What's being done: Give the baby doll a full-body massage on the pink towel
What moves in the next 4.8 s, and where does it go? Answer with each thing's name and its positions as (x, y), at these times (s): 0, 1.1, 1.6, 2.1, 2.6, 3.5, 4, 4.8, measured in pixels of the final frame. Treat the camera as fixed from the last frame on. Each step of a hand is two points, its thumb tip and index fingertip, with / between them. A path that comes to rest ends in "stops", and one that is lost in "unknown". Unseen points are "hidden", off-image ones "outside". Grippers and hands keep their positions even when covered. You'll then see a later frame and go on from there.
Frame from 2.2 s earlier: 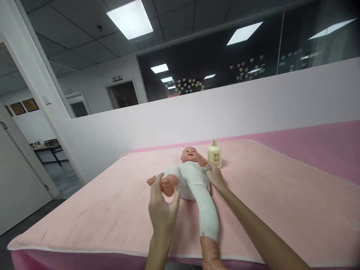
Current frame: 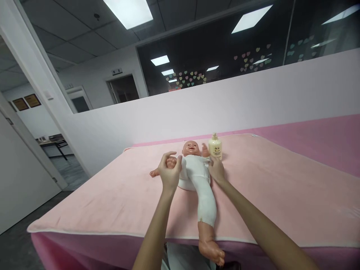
left hand: (181, 160)/(177, 159) (182, 162)/(181, 163) (182, 163)/(181, 164) (177, 187)/(174, 190) (186, 160)/(184, 157) (184, 157)/(183, 156) (176, 165)/(173, 166) (187, 163)/(185, 162)
right hand: (211, 163)/(207, 156) (210, 165)/(203, 157) (210, 165)/(203, 157) (215, 163)/(217, 156) (207, 164)/(201, 157) (208, 163)/(205, 156) unknown

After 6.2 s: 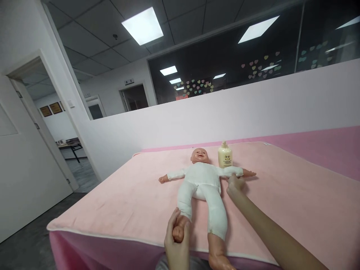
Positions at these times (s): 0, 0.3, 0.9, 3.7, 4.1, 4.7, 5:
baby doll in white onesie: (201, 181) (201, 181) (202, 179) (199, 178) (200, 179) (197, 180) (194, 180)
left hand: (187, 223)/(180, 213) (197, 237)/(187, 210) (196, 188)/(188, 176) (179, 169)/(177, 167) (176, 167)/(177, 167) (182, 168)/(181, 160) (182, 170)/(181, 161)
right hand: (233, 175)/(234, 174) (229, 172)/(230, 170) (226, 174)/(228, 171) (222, 235)/(223, 220) (212, 245)/(222, 226) (226, 243)/(235, 227) (205, 190)/(205, 171)

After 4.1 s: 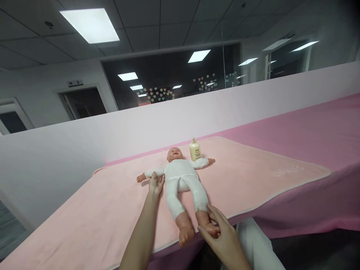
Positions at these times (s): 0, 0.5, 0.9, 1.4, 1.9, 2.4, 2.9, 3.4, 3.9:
left hand: (155, 172)/(155, 172) (162, 171)/(159, 163) (162, 173)/(159, 164) (161, 170)/(158, 163) (166, 174)/(168, 165) unknown
right hand: (203, 225)/(206, 206) (212, 217)/(216, 202) (189, 179)/(186, 163) (203, 195)/(199, 184) (186, 175)/(182, 163) (204, 204)/(196, 191) (187, 180)/(185, 175) (182, 170)/(182, 164) (199, 195)/(199, 189)

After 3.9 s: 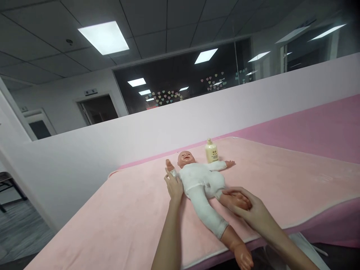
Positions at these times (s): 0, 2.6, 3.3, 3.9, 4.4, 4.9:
left hand: (177, 176)/(165, 169) (181, 176)/(175, 174) (170, 175)/(169, 175) (170, 179)/(164, 174) (172, 177)/(167, 176) (165, 174)/(166, 175)
right hand: (228, 203)/(225, 195) (207, 175)/(206, 173) (213, 172)/(211, 166) stops

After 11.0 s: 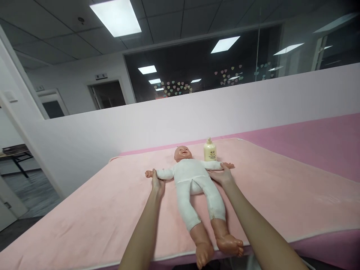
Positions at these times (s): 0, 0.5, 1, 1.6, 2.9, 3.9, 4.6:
left hand: (154, 169)/(159, 168) (156, 169)/(159, 169) (160, 169)/(159, 167) (161, 170)/(160, 169) (165, 170)/(163, 169) (166, 168)/(164, 168) (163, 167)/(163, 168)
right hand: (218, 161)/(208, 162) (207, 162)/(207, 162) (211, 164)/(211, 162) stops

